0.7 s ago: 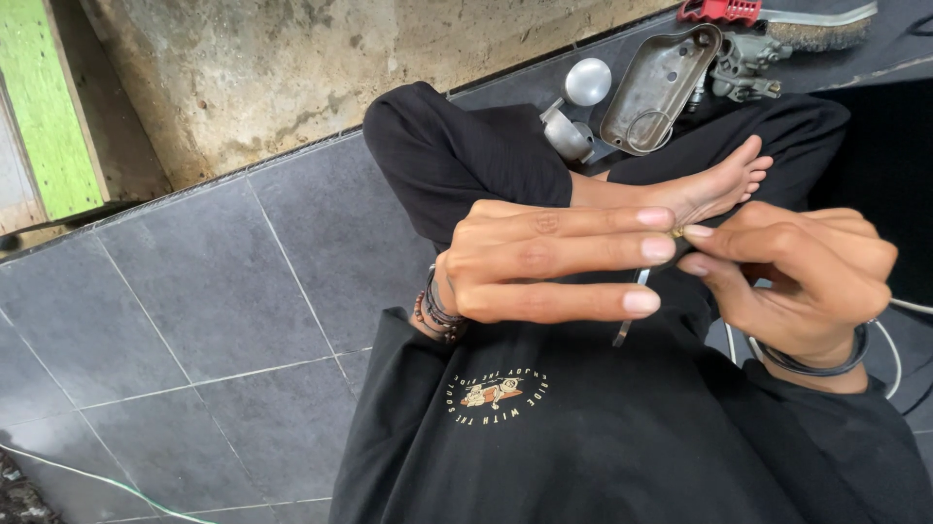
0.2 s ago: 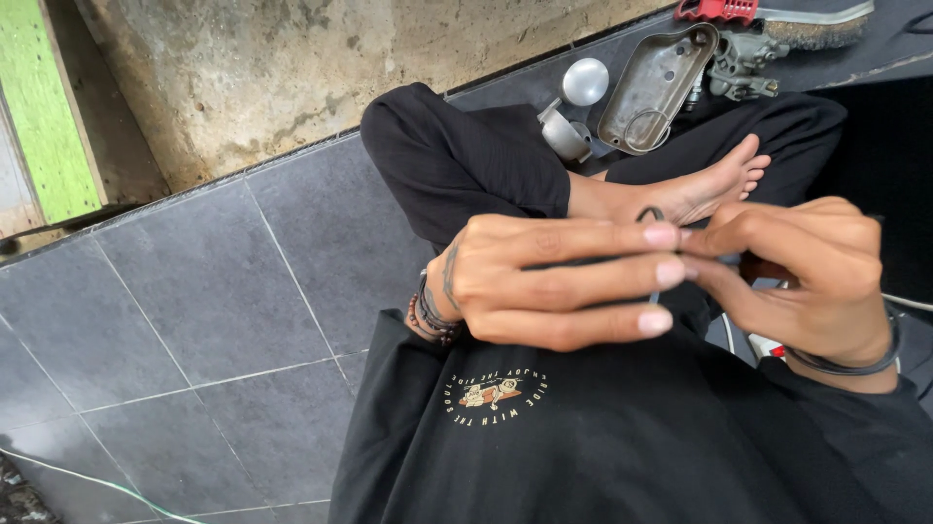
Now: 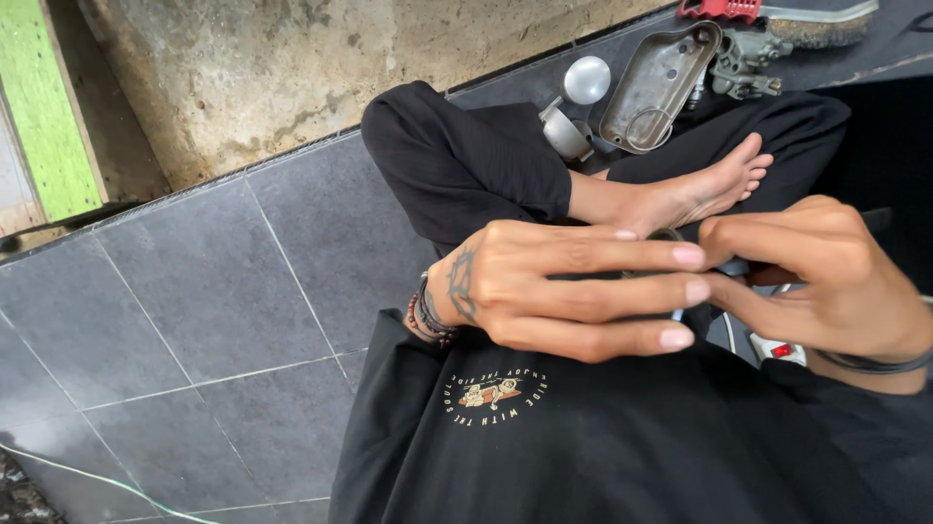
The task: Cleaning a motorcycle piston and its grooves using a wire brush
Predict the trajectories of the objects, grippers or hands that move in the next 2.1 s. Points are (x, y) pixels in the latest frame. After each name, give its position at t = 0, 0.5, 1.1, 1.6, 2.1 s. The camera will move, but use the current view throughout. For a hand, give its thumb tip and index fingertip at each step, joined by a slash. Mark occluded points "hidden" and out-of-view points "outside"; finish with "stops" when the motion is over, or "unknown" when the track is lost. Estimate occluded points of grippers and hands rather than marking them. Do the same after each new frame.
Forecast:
curved metal ring clamp: (676, 298) (695, 307) (708, 323) (699, 332) (702, 323)
left hand: (651, 318)/(679, 330) (671, 317)/(705, 325) (640, 319)/(687, 313) (622, 331)/(675, 313) (668, 274)/(714, 193)
right hand: (695, 272)/(715, 273) (701, 302)/(721, 291) (695, 288)/(725, 285) (692, 310)/(703, 290) (682, 252)/(703, 250)

